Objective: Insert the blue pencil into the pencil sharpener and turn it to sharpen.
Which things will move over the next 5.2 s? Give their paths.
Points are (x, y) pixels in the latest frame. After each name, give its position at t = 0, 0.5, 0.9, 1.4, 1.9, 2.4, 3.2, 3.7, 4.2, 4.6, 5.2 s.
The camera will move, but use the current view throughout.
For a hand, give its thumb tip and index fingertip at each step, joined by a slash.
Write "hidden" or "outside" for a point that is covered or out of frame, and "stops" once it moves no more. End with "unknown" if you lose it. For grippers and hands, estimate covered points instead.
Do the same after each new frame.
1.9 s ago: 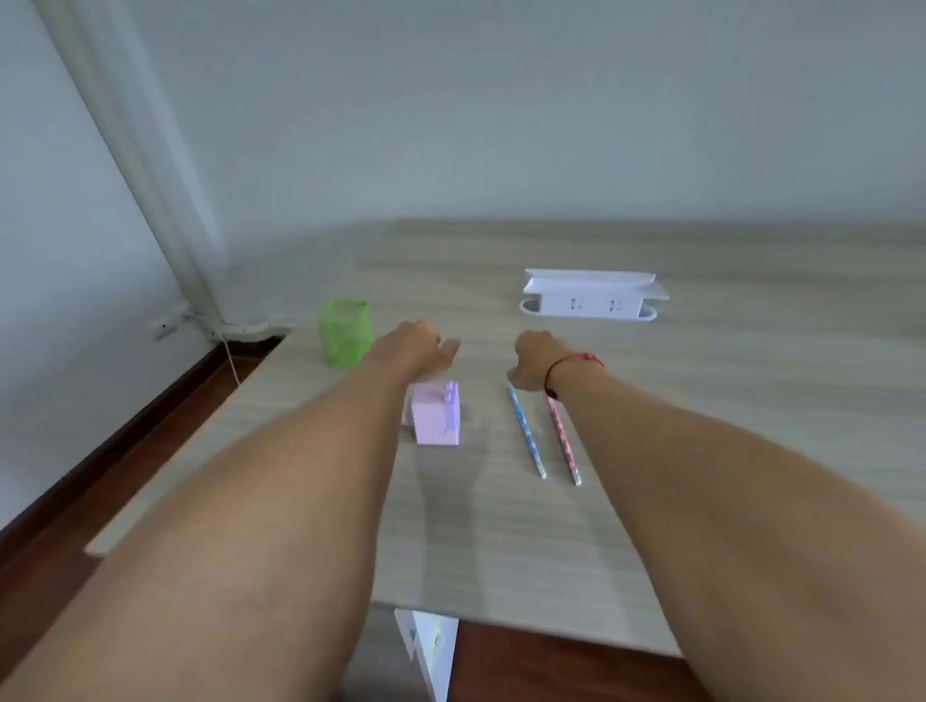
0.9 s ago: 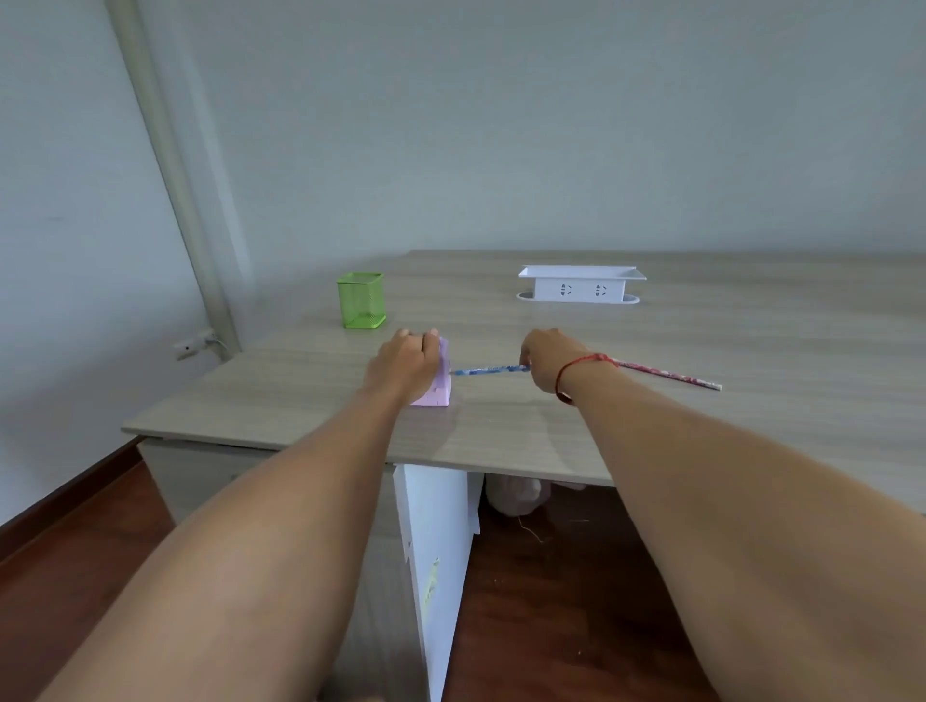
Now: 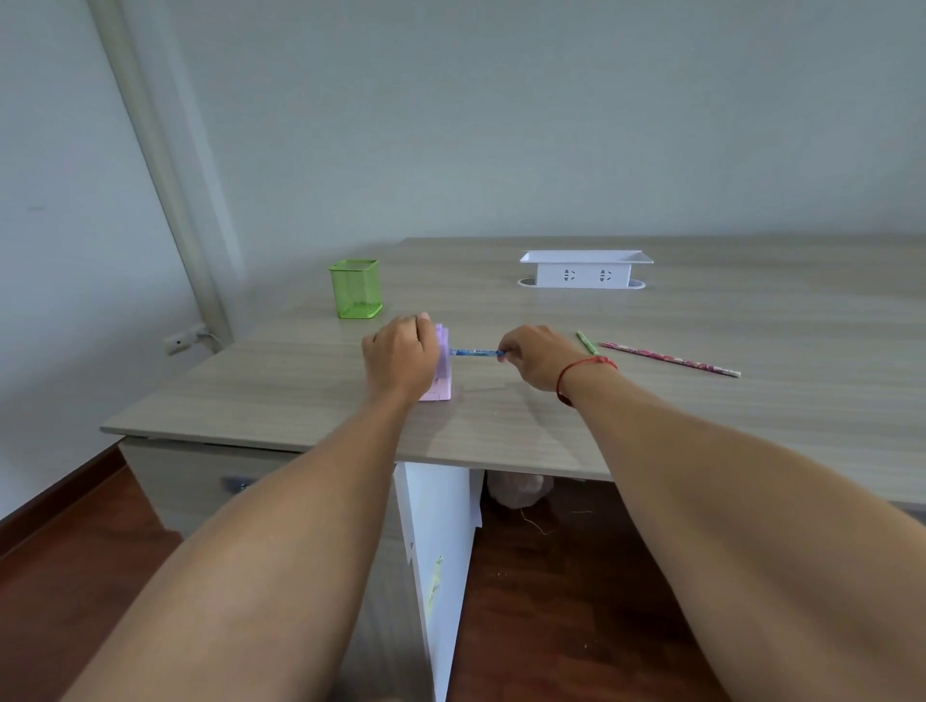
pink crank pencil sharpener: (438, 366) (439, 366) (434, 365) (421, 368) (418, 369) (421, 361) stops
blue patterned pencil: (498, 353) (483, 347) (480, 345) (506, 340) stops
left hand: (415, 316)/(420, 340) (416, 315)/(421, 341) (417, 309)/(424, 333) (380, 384)/(392, 391) (389, 382)/(387, 385) (381, 329)/(372, 335) (379, 370)/(373, 380) (388, 382)/(385, 391) (382, 331)/(378, 338) (377, 316)/(364, 333) (382, 329)/(369, 348)
right hand: (514, 346)/(502, 356) (495, 344)/(484, 353) (496, 341)/(483, 342) (440, 388)/(411, 328) (399, 371)/(408, 338) (408, 360)/(417, 340) (401, 366)/(416, 336) (401, 364)/(413, 340) (408, 359)/(416, 337) (402, 364)/(411, 328) (407, 352)/(420, 338)

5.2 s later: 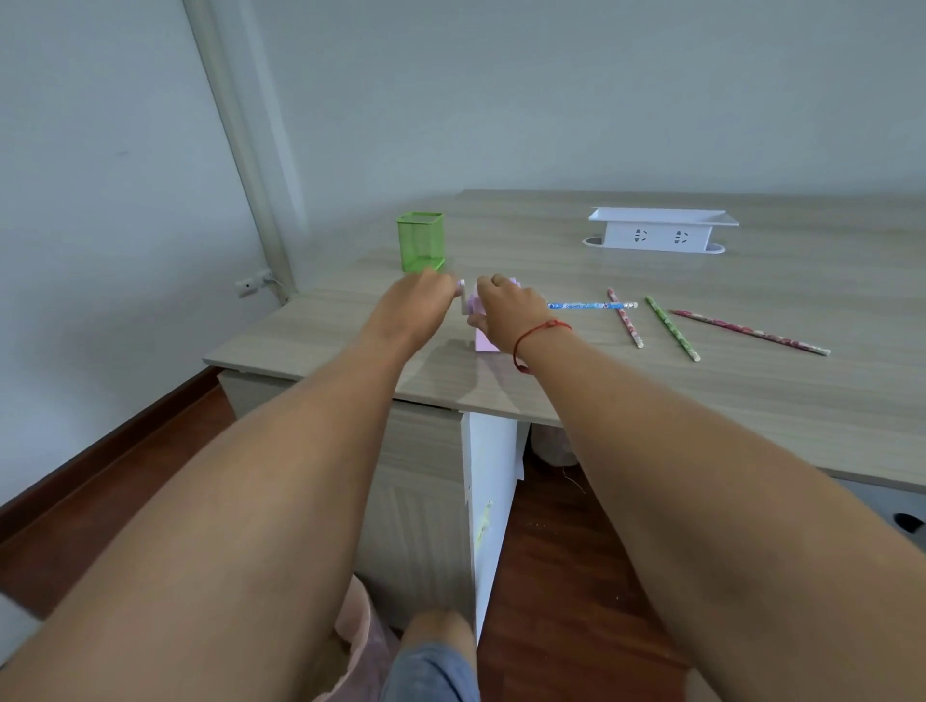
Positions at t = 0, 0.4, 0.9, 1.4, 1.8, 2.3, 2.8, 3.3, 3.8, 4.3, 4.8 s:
left hand: (455, 284)/(441, 303) (449, 328)/(442, 339) (458, 330)/(447, 335) (457, 270)/(447, 278) (457, 283)/(444, 296) (459, 325)/(450, 335) (461, 332)/(449, 336) (438, 292)/(442, 294) (460, 266)/(446, 276) (460, 326)/(452, 331) (451, 322)/(447, 328)

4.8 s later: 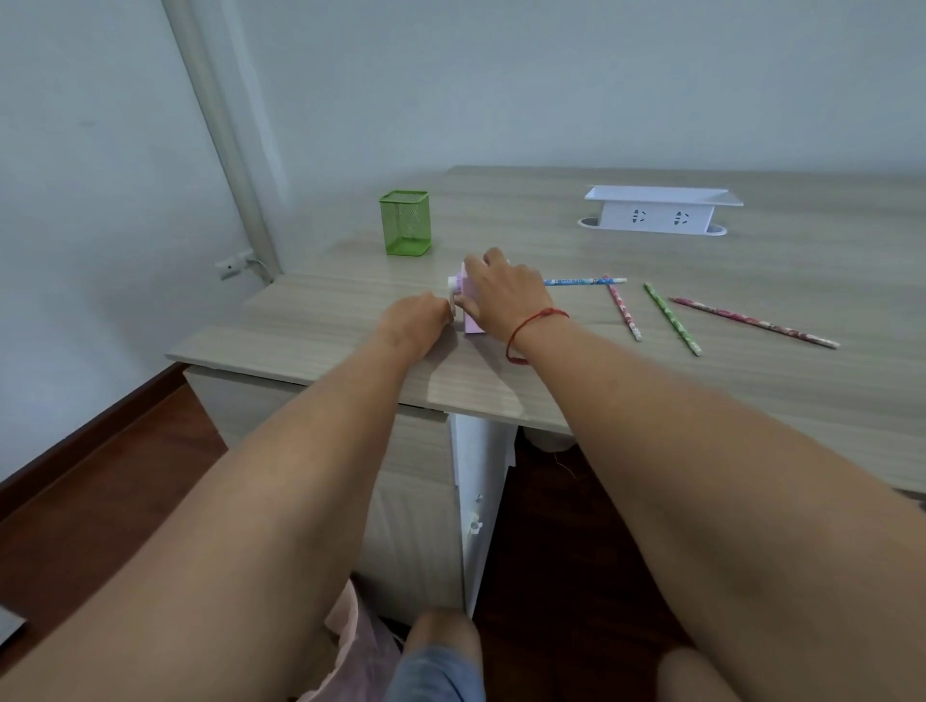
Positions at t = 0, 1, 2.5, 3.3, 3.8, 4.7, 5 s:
left hand: (436, 312)/(432, 318) (436, 250)/(432, 250) (438, 248)/(426, 253) (444, 320)/(436, 323) (442, 247)/(432, 251) (434, 286)/(441, 284) (444, 244)/(433, 248)

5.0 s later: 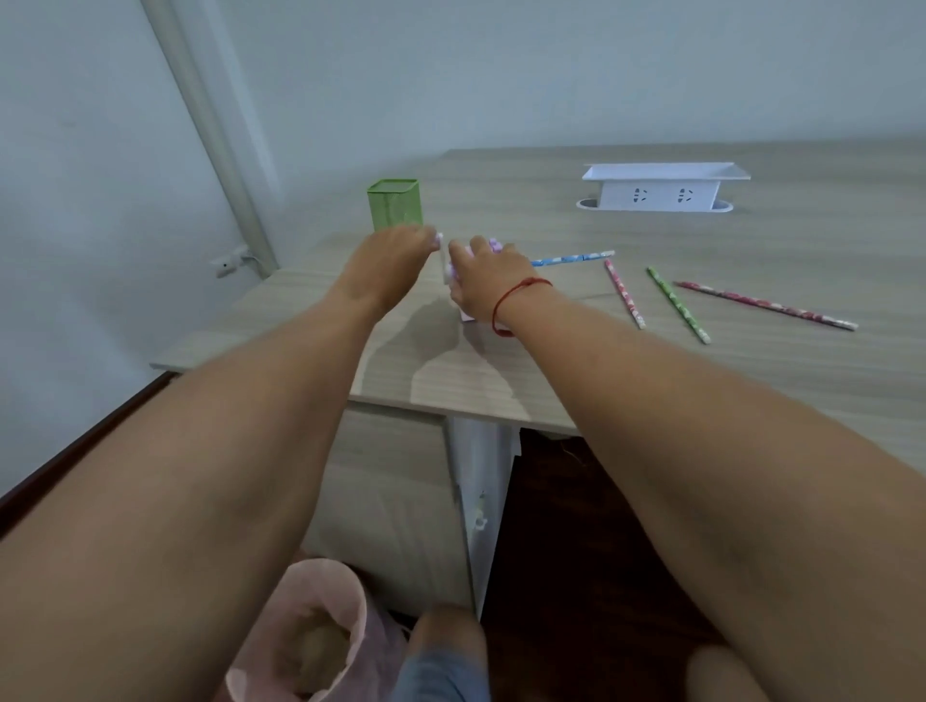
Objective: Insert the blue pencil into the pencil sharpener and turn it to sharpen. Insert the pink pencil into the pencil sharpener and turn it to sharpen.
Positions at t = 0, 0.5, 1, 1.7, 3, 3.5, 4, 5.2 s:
pink crank pencil sharpener: (473, 284) (473, 286) (472, 284) (481, 288) (493, 303) stops
blue patterned pencil: (563, 259) (563, 259) (563, 259) hidden (551, 297) (593, 284) (621, 328) (621, 328)
pink patterned pencil: (625, 294) (625, 294) (625, 294) hidden hidden hidden hidden (590, 291)
left hand: (433, 236)/(422, 241) (449, 285)/(434, 282) (436, 298)/(432, 303) (430, 297)/(427, 300) (484, 255)/(477, 282) (481, 253)/(481, 276) stops
right hand: (456, 272)/(461, 253) (457, 266)/(464, 250) (458, 275)/(463, 249) (533, 269)/(517, 260) (576, 283)/(567, 283) (599, 278)/(608, 289) (625, 270)/(627, 259) (644, 286)/(623, 278)

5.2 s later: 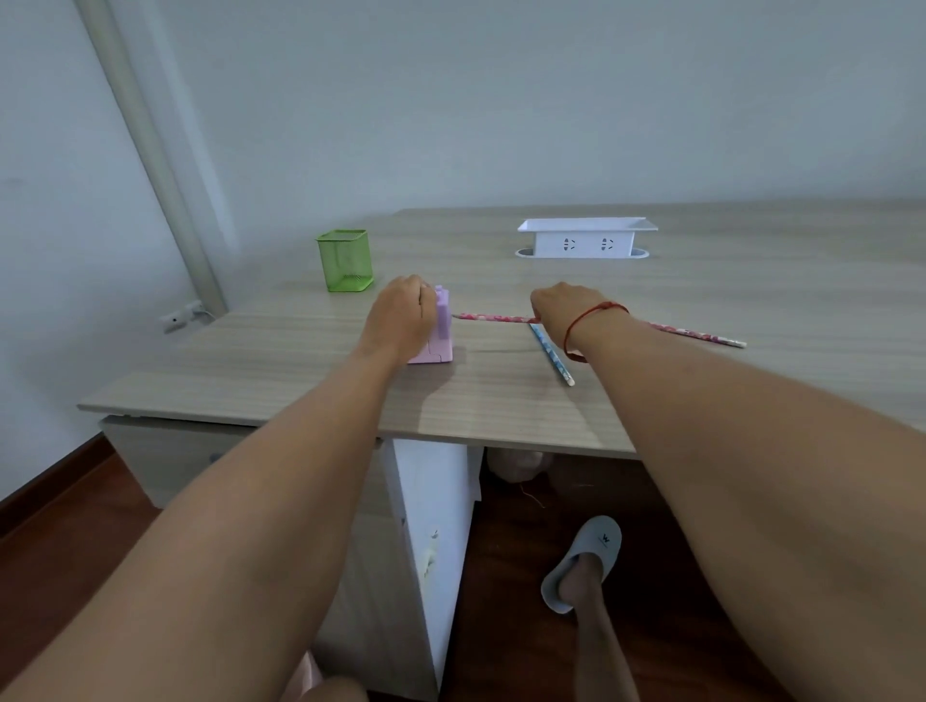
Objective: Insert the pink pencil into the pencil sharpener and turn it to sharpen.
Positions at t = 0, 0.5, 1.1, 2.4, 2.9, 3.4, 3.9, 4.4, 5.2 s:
pink crank pencil sharpener: (435, 329) (436, 329) (435, 329) (413, 330) stops
pink patterned pencil: (518, 318) (511, 318) (480, 310) (502, 302) stops
left hand: (419, 285)/(421, 303) (418, 286)/(417, 307) (416, 283)/(416, 295) (370, 340)/(382, 344) (366, 313)/(363, 318) (357, 285)/(357, 298) (370, 341)/(366, 350) (385, 344)/(378, 349) (370, 288)/(365, 292)
right hand: (565, 313)/(548, 308) (528, 320)/(520, 325) (503, 303)/(494, 310) (391, 316)/(404, 302) (393, 314)/(403, 296) (394, 306)/(408, 297) (393, 314)/(406, 299) (395, 318)/(403, 296) (397, 309)/(407, 290)

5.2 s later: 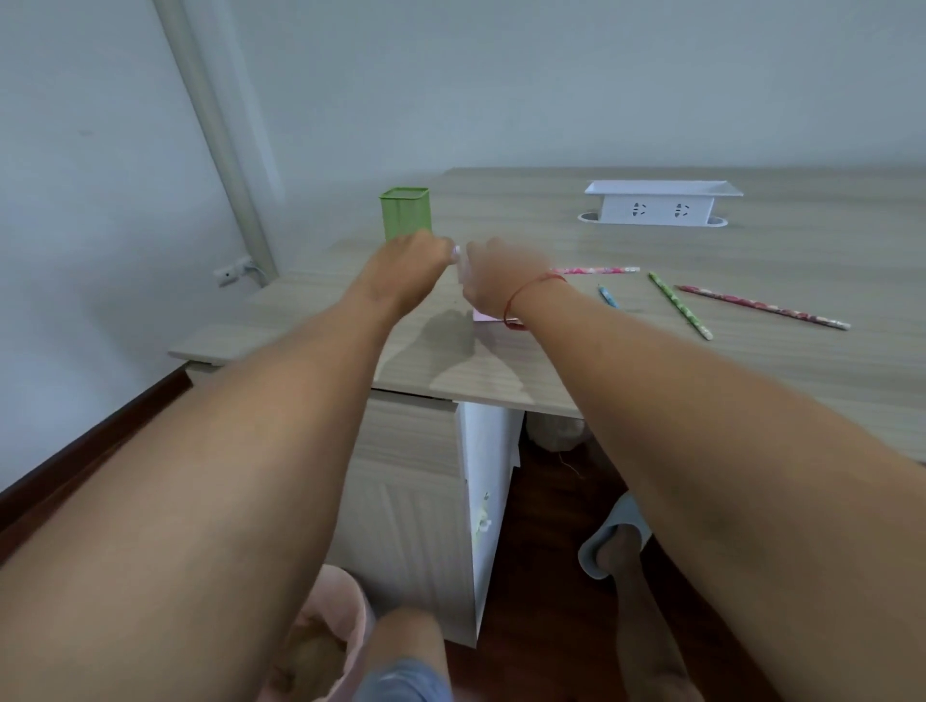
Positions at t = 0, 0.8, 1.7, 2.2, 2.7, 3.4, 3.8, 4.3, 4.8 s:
left hand: (446, 249)/(439, 253) (451, 312)/(443, 320) (453, 233)/(442, 239) (448, 277)/(446, 282) (455, 298)/(449, 297) (453, 233)/(444, 237) (443, 266)/(446, 272) (446, 266)/(445, 272) (457, 302)/(451, 302)

